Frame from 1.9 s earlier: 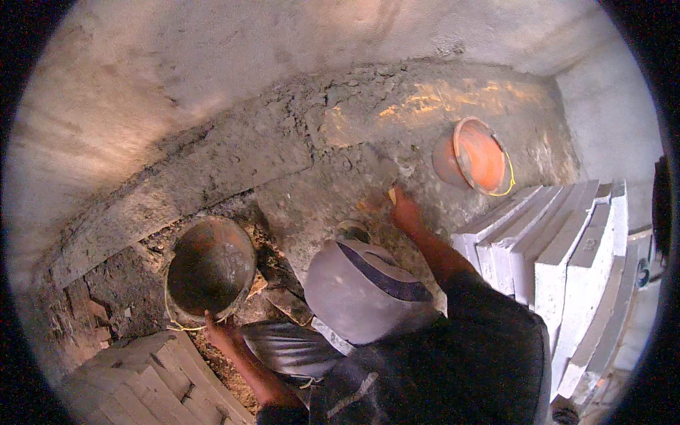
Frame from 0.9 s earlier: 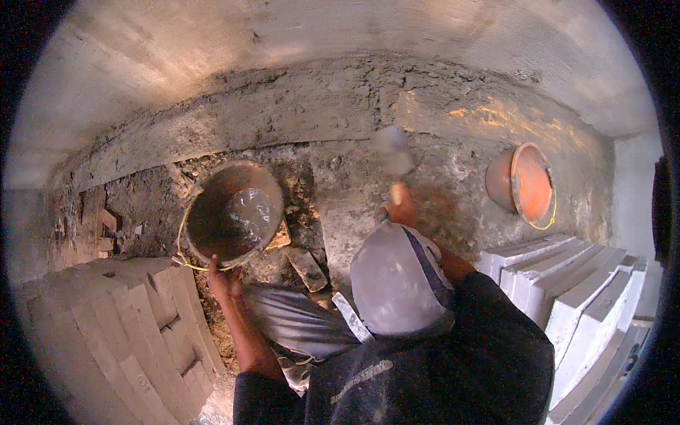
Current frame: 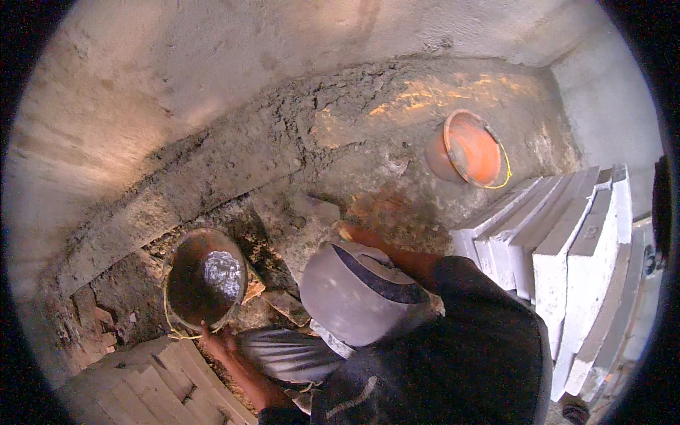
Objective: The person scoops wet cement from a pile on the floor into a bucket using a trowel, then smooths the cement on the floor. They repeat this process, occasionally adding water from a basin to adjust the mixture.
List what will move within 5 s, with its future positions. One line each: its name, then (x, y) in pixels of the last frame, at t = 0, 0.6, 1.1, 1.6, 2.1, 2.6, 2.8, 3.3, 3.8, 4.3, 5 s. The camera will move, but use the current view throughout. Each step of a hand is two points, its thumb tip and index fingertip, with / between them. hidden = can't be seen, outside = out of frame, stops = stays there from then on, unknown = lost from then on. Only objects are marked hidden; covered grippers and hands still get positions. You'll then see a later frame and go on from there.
trowel with wooden handle: (328, 217) (359, 167) (375, 116) (415, 114) (363, 130) (363, 124) (384, 112) (399, 93) (410, 90) (389, 83) (313, 144)
left hand: (203, 323)/(205, 318) (204, 325)/(207, 318) (205, 324)/(209, 317) (201, 325)/(205, 317) (199, 328)/(202, 322) (198, 324)/(203, 317) (206, 324)/(201, 314) (197, 323)/(200, 316) (191, 315)/(197, 310) (192, 315)/(198, 310) (199, 326)/(204, 319)
right hand: (344, 231)/(350, 213) (354, 199)/(364, 187) (371, 139)/(383, 126) (387, 130)/(401, 124) (356, 155)/(369, 142) (365, 151)/(373, 135) (370, 136)/(380, 125) (377, 114)/(388, 105) (394, 107)/(401, 103) (378, 99)/(388, 90) (309, 166)/(314, 158)

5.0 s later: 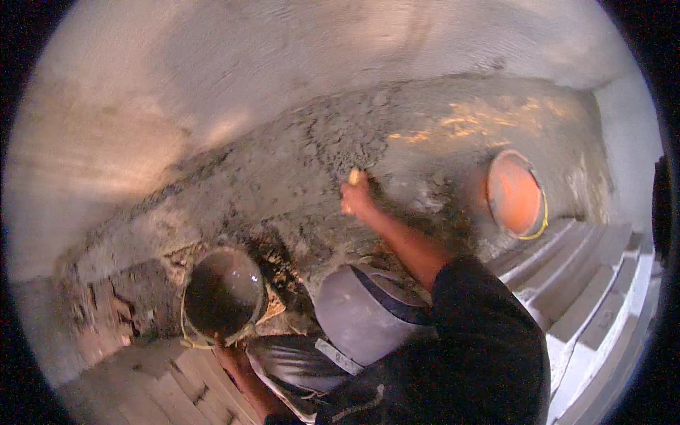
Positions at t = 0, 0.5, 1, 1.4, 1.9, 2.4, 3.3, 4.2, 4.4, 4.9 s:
trowel with wooden handle: (357, 163) (340, 170) (401, 173) (404, 138) (386, 143) (268, 223) (359, 174) (421, 134) (375, 148) (389, 138)
dark cement-coated bucket with yellow handle: (224, 296) (235, 279) (228, 285) (227, 289) (226, 285) (229, 280) (232, 284) (239, 286) (232, 293) (230, 293)
left hand: (217, 334)/(222, 326) (229, 321)/(226, 318) (234, 325)/(225, 324) (219, 328)/(222, 324) (221, 324)/(221, 323) (218, 320)/(221, 315) (226, 323)/(224, 319) (233, 327)/(233, 326) (228, 334)/(228, 334) (226, 337)/(226, 336)
right hand: (350, 185)/(356, 178) (349, 210)/(353, 192) (385, 202)/(393, 191) (384, 159)/(393, 152) (373, 165)/(378, 152) (301, 249)/(289, 223) (352, 205)/(355, 191) (397, 161)/(400, 152) (374, 172)/(381, 161) (386, 169)/(393, 160)

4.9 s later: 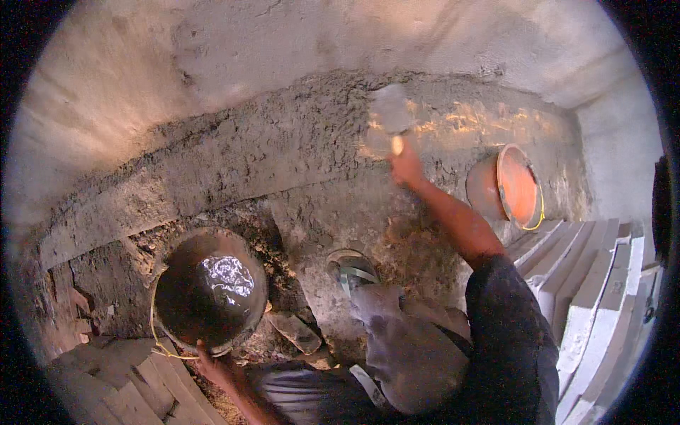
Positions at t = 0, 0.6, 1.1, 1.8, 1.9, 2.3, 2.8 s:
trowel with wooden handle: (394, 124) (419, 139) (329, 150) (343, 215) (340, 206) (308, 143) (288, 192)
right hand: (390, 157)/(396, 147) (391, 162)/(394, 159) (325, 179)/(328, 167) (358, 246)/(357, 241) (350, 231)/(350, 228) (307, 147)/(310, 149) (313, 236)/(311, 221)

